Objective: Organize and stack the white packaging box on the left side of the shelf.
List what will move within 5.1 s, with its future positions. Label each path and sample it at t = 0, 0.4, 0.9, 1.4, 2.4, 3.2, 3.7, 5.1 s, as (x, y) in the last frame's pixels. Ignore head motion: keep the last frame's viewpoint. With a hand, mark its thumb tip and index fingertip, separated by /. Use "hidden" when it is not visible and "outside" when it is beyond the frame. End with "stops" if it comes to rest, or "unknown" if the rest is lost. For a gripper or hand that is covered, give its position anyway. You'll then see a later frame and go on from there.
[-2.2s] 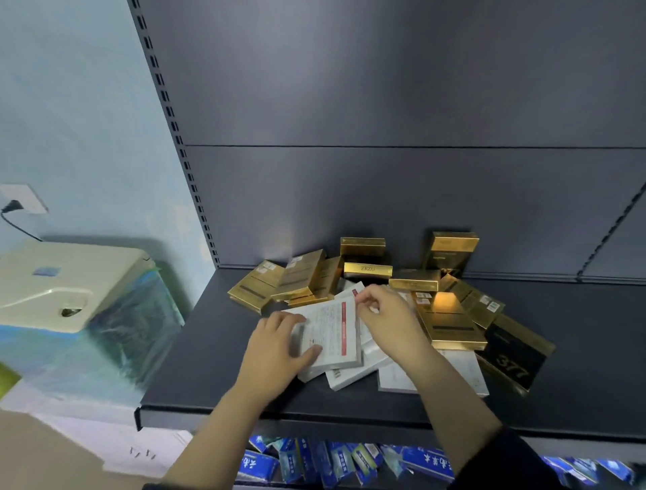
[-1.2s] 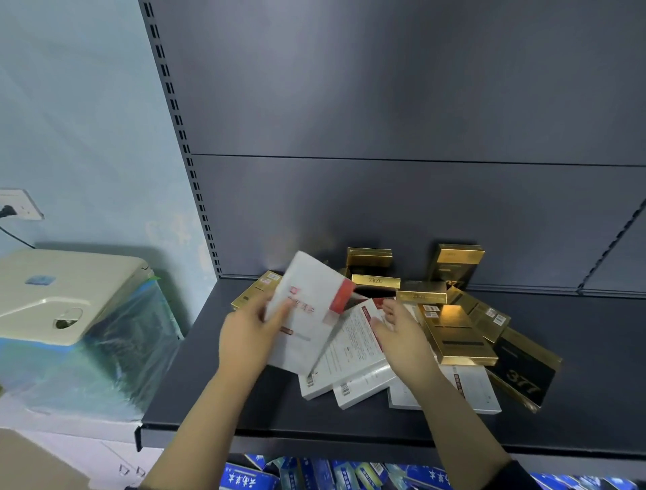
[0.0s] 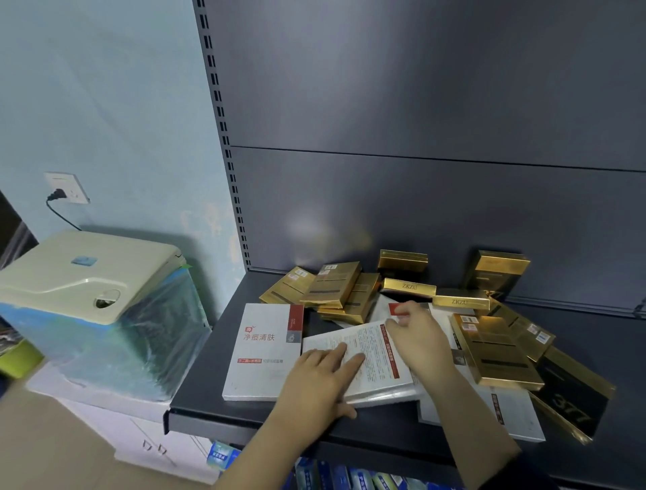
white box with red label: (358, 359) (344, 323) (308, 354) (345, 360) (332, 351) (332, 364) (331, 389) (331, 389)
white box with red label: (389, 396) (386, 367) (385, 360) (403, 350) (265, 345) (279, 357) (260, 356) (254, 351)
white box with red label: (394, 310) (394, 310) (394, 310) (394, 310) (394, 310) (394, 310) (421, 328) (399, 345)
left hand: (357, 403)/(362, 342) (325, 345)/(329, 325) (279, 342)/(294, 340) (326, 361)/(314, 331) (245, 334)/(249, 327) (254, 343)/(254, 336) (239, 343)/(239, 332) (365, 351)/(367, 351)
right hand: (390, 321)/(394, 306) (413, 315)/(411, 308) (406, 338)/(415, 308) (429, 297)/(420, 299) (312, 422)/(305, 341) (311, 427)/(305, 370) (384, 346)/(397, 315) (452, 308)/(454, 315)

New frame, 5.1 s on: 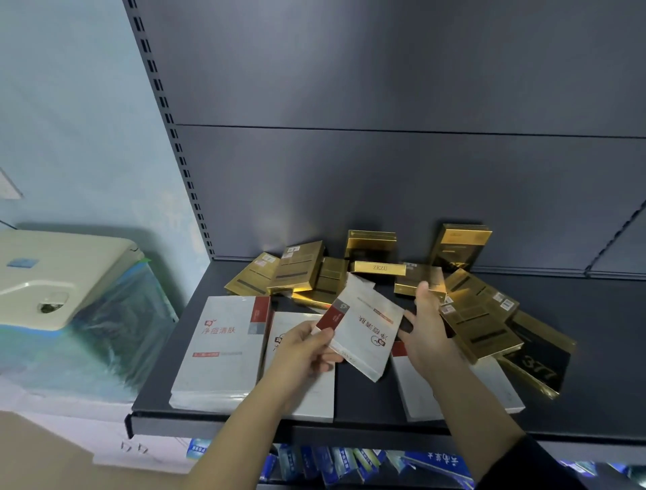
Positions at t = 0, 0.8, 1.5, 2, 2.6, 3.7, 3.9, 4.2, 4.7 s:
white box with red label: (363, 325) (299, 369) (291, 366) (305, 367) stops
white box with red label: (348, 301) (348, 301) (356, 293) (355, 293) (355, 292) (348, 273) (348, 271) (296, 279) (290, 328)
left hand: (335, 333)/(336, 333) (289, 380)/(280, 349) (296, 331)/(294, 324) (329, 299)/(322, 296) (318, 290)/(309, 297) (304, 267)/(295, 238) (323, 273)/(311, 252) (296, 292)/(286, 268) (260, 314)/(273, 306)
right hand: (419, 282)/(422, 289) (334, 317)/(321, 326) (372, 282)/(381, 298) (384, 283)/(387, 293) (366, 278)/(367, 289) (382, 281)/(385, 285) (370, 281)/(378, 283) (292, 344)/(289, 321) (320, 321)/(327, 293)

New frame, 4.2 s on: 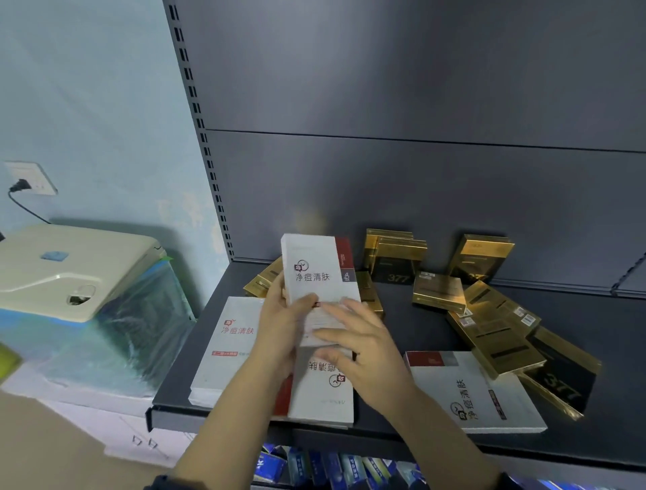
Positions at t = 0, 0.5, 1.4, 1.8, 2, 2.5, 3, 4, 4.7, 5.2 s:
white box with red label: (230, 343) (230, 343) (244, 350) (241, 350) (241, 350) (241, 350) (241, 350) hidden hidden hidden
white box with red label: (320, 283) (312, 330) (311, 362) (318, 362) (318, 362) (318, 362) (318, 362) (310, 363) (312, 358) (315, 357)
white box with red label: (472, 392) (472, 392) (472, 392) (472, 392) (494, 402) (488, 395) (422, 345) (230, 354) (235, 351) (248, 345)
gold and black 377 box: (257, 284) (257, 284) (257, 284) (257, 284) (257, 284) (257, 284) (257, 284) (257, 284) (257, 284) (274, 268)
gold and black 377 box: (273, 274) (273, 274) (273, 274) (273, 274) (273, 274) (273, 274) (273, 274) (273, 274) (273, 274) (294, 274)
left hand: (316, 295)/(307, 272) (281, 316)/(294, 309) (236, 375)/(235, 351) (362, 336)/(354, 302) (436, 351)/(426, 317) (449, 363)/(440, 346) (386, 301)/(388, 304) (211, 344)/(220, 333) (234, 322)/(229, 331) (282, 271)/(256, 263)
right hand: (313, 346)/(309, 324) (338, 326)/(346, 299) (340, 355)/(344, 326) (402, 334)/(403, 325) (451, 344)/(440, 337) (531, 386)/(521, 386) (474, 358)/(457, 364) (339, 322)/(336, 318) (336, 324)/(352, 310) (374, 321)/(376, 312)

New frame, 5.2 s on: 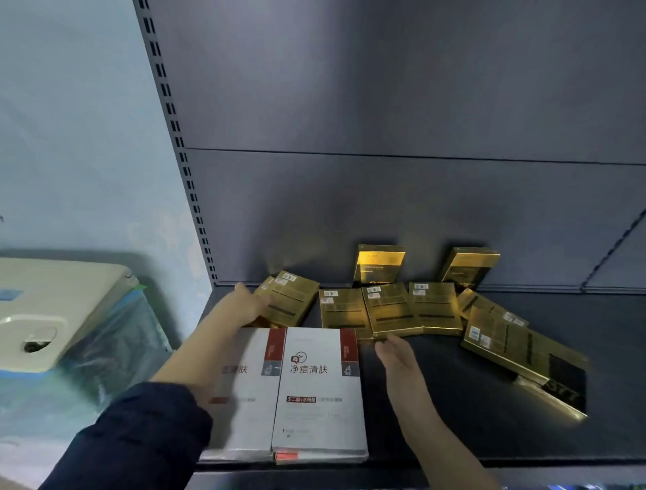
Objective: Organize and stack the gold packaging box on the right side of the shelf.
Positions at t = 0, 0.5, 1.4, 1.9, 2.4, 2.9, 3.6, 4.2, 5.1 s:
gold and black 377 box: (264, 293) (280, 315) (395, 278) (496, 354) (488, 372) (465, 411) (442, 400) (482, 396) (558, 423)
gold and black 377 box: (289, 298) (300, 300) (387, 263) (447, 312) (445, 317) (443, 365) (468, 396) (472, 401) (472, 401)
left hand: (275, 296)/(244, 289) (317, 299)/(291, 298) (392, 281)/(382, 254) (450, 335)/(484, 319) (434, 325)/(441, 326) (419, 378)/(422, 366) (400, 393)/(398, 364) (432, 347)/(398, 335) (492, 337)/(484, 319)
right hand: (379, 343)/(379, 333) (405, 357)/(405, 348) (442, 333)/(428, 334) (475, 318)/(450, 321) (474, 324)/(463, 312) (472, 378)/(462, 375) (491, 387)/(480, 377) (519, 355)/(518, 350) (519, 308)/(519, 300)

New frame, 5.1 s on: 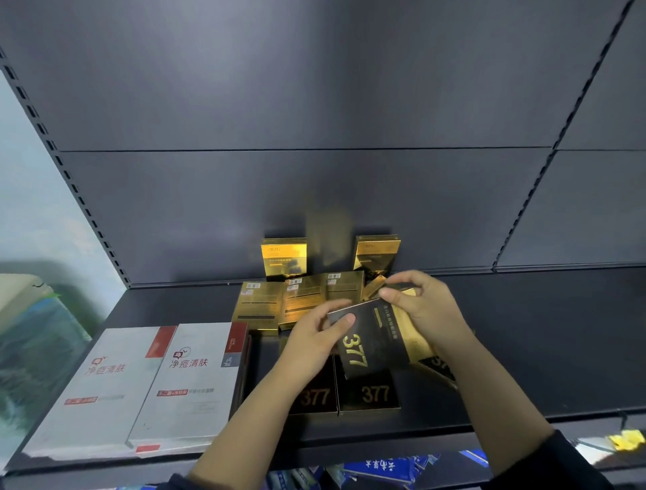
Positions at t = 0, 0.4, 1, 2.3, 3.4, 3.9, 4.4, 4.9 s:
gold and black 377 box: (285, 257) (285, 257) (285, 257) (285, 257) (285, 285) (283, 276) (277, 259) (261, 345)
gold and black 377 box: (303, 298) (303, 298) (303, 298) (303, 274) (194, 324) (173, 327) (199, 317) (221, 393)
gold and black 377 box: (382, 334) (326, 312) (335, 346) (290, 366) stops
left hand: (353, 317)/(353, 301) (303, 322)/(301, 329) (315, 359)/(309, 334) (275, 303)/(278, 286) (163, 329)/(180, 327) (139, 334)/(166, 337) (174, 322)/(190, 305) (237, 328)/(244, 327)
right hand: (378, 288)/(382, 281) (366, 314)/(356, 314) (359, 350)/(353, 341) (323, 278)/(316, 260) (264, 316)/(273, 282) (278, 278)/(272, 253) (312, 232)/(305, 226) (247, 281)/(247, 281)

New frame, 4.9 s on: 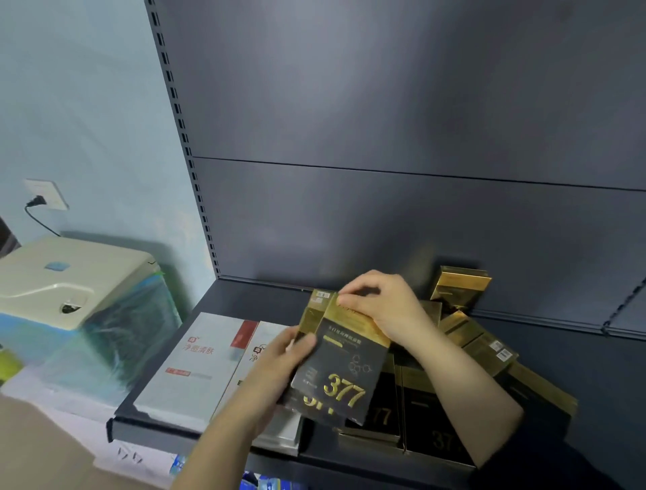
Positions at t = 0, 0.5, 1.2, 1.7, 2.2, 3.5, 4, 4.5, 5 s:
gold and black 377 box: (317, 308) (324, 313) (322, 303) (416, 316) (467, 402) (440, 406) (446, 411) stops
gold and black 377 box: (341, 362) (263, 345) (270, 335) (335, 321) (424, 378) (377, 392) (382, 394) stops
gold and black 377 box: (309, 402) (260, 396) (267, 386) (338, 373) (413, 385) hidden hidden hidden hidden
gold and black 377 box: (540, 401) (540, 401) (540, 401) (540, 401) (540, 401) (540, 401) (531, 409) (525, 398) (543, 354)
left hand: (323, 339)/(326, 339) (259, 344)/(253, 334) (262, 331)/(258, 321) (331, 316)/(323, 301) (417, 349)/(416, 346) (355, 378)/(371, 356) (393, 328)/(373, 294) (438, 361)/(409, 306) (416, 278)/(409, 278)
right hand: (337, 296)/(336, 296) (331, 332)/(338, 303) (337, 316)/(334, 303) (437, 277)/(426, 282) (470, 370)/(459, 362) (447, 375)/(441, 363) (518, 371)/(536, 363) (499, 433)/(538, 368) (569, 349)/(512, 331)

